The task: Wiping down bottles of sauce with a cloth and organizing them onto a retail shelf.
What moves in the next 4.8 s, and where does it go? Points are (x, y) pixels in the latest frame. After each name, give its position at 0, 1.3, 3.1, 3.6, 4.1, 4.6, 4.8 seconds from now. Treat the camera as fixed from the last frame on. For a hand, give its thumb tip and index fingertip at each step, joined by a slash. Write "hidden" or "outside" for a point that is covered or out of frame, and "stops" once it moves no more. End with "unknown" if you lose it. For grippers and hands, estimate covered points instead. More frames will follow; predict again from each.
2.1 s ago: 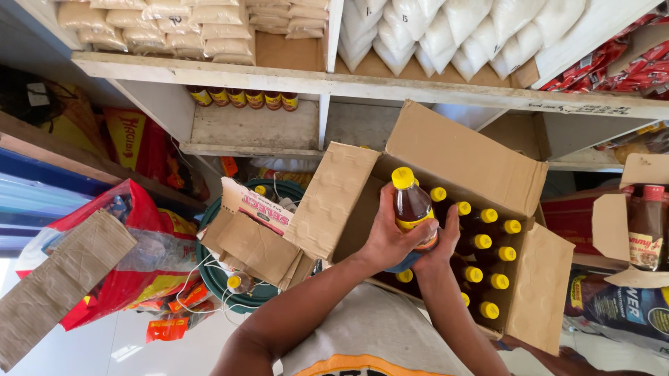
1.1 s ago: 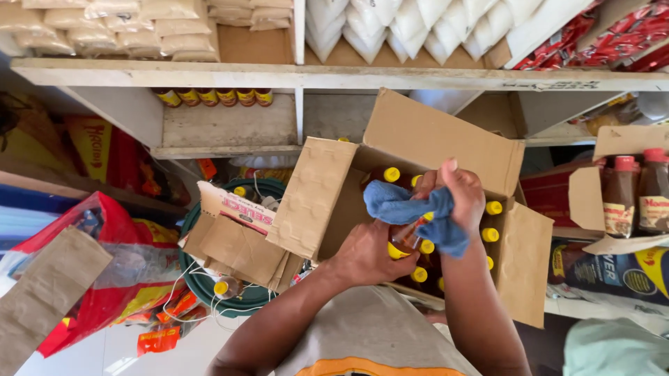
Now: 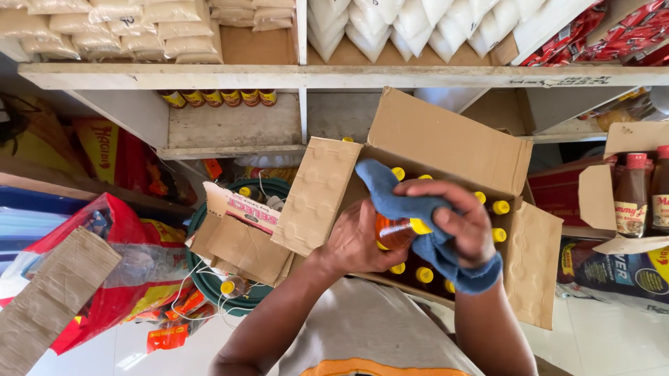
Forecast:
blue cloth: (429, 225) (413, 222) hidden (423, 265) (424, 267) (439, 250) (464, 233)
yellow-capped sauce bottle: (397, 230) (383, 232) hidden hidden (276, 90) stops
yellow-capped sauce bottle: (393, 179) (393, 179) (393, 179) (393, 179) (393, 179) (375, 168) (377, 187)
left hand: (408, 241)/(389, 197) (398, 255)/(383, 203) (293, 106)/(287, 104) (283, 127)/(278, 128) (382, 181)/(378, 148) (381, 163)/(374, 147) (363, 157)/(369, 149)
right hand: (457, 202)/(426, 188) (433, 200)/(424, 190) unknown

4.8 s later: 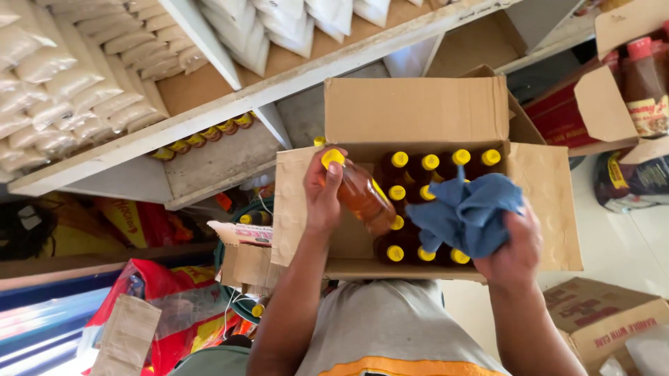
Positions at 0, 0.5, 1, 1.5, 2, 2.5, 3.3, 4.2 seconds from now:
blue cloth: (467, 213) (386, 234) (435, 196) (426, 230) (443, 223) (413, 214) (365, 239) (369, 225)
yellow-capped sauce bottle: (362, 194) (368, 212) (385, 252) (399, 273) (403, 268) (396, 263) (344, 213) (341, 215)
left hand: (340, 167)/(346, 155) (351, 183)/(371, 183) (357, 196)/(394, 209) (396, 217)/(406, 207) (421, 242)/(437, 227) (416, 233)/(429, 219) (333, 189)/(352, 188) (324, 190)/(348, 182)
right hand: (519, 207)/(486, 193) (380, 260)/(384, 244) (477, 194)/(469, 185) (430, 220)/(424, 221) (446, 209)/(435, 203) (423, 203)/(419, 194) (375, 260)/(358, 257) (378, 251)/(371, 246)

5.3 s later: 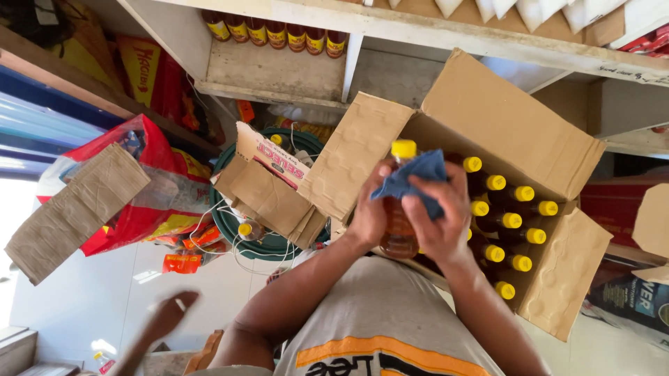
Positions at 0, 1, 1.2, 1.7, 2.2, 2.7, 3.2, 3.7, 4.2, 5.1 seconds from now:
blue cloth: (416, 180) (414, 225) (442, 191) (430, 201) (418, 237) (428, 198) (434, 205) (443, 182) (432, 197) (424, 190)
yellow-capped sauce bottle: (401, 204) (403, 182) (420, 217) (412, 213) (399, 184) (407, 208) (414, 214) (423, 197) (407, 171) (411, 205)
left hand: (387, 170)/(406, 171) (387, 152)/(409, 148) (409, 180)/(419, 169) (398, 172)/(417, 171) (376, 143)/(402, 148) (400, 162)/(413, 160) (406, 173)/(421, 168) (443, 217)/(411, 163) (402, 156)/(415, 134) (388, 155)/(411, 164)
right hand: (408, 193)/(416, 180) (410, 222)/(422, 210) (436, 190)/(448, 187) (424, 198)/(432, 190) (414, 238)/(424, 224) (427, 194)/(430, 184) (434, 188)/(437, 166) (453, 175)/(445, 161) (457, 190)/(434, 166) (436, 179)/(434, 173)

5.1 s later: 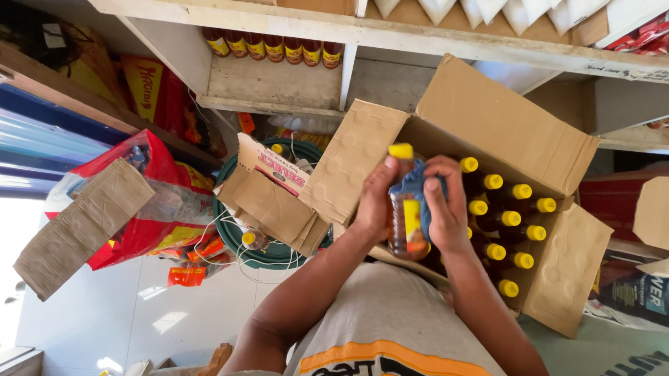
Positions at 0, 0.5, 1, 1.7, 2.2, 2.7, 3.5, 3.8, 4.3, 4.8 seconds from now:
blue cloth: (418, 190) (410, 230) (463, 203) (423, 203) (449, 195) (447, 220) (457, 219) (471, 184) (519, 194) (466, 184)
yellow-capped sauce bottle: (407, 206) (392, 194) (418, 213) (415, 239) (422, 245) (409, 258) (448, 254) (439, 205) (431, 244) (442, 223)
left hand: (381, 159)/(404, 166) (356, 152)/(384, 158) (438, 232)/(417, 187) (431, 265)/(430, 233) (442, 261)/(437, 219) (405, 256)/(419, 229) unknown
right hand: (429, 179)/(427, 174) (431, 199)/(412, 189) (486, 187)/(471, 181) (432, 199)/(438, 201) (451, 197)/(465, 206) (446, 224)/(446, 210) (457, 221)/(467, 216) (459, 189)/(470, 186) (563, 196)/(542, 179) (467, 203)/(469, 176)

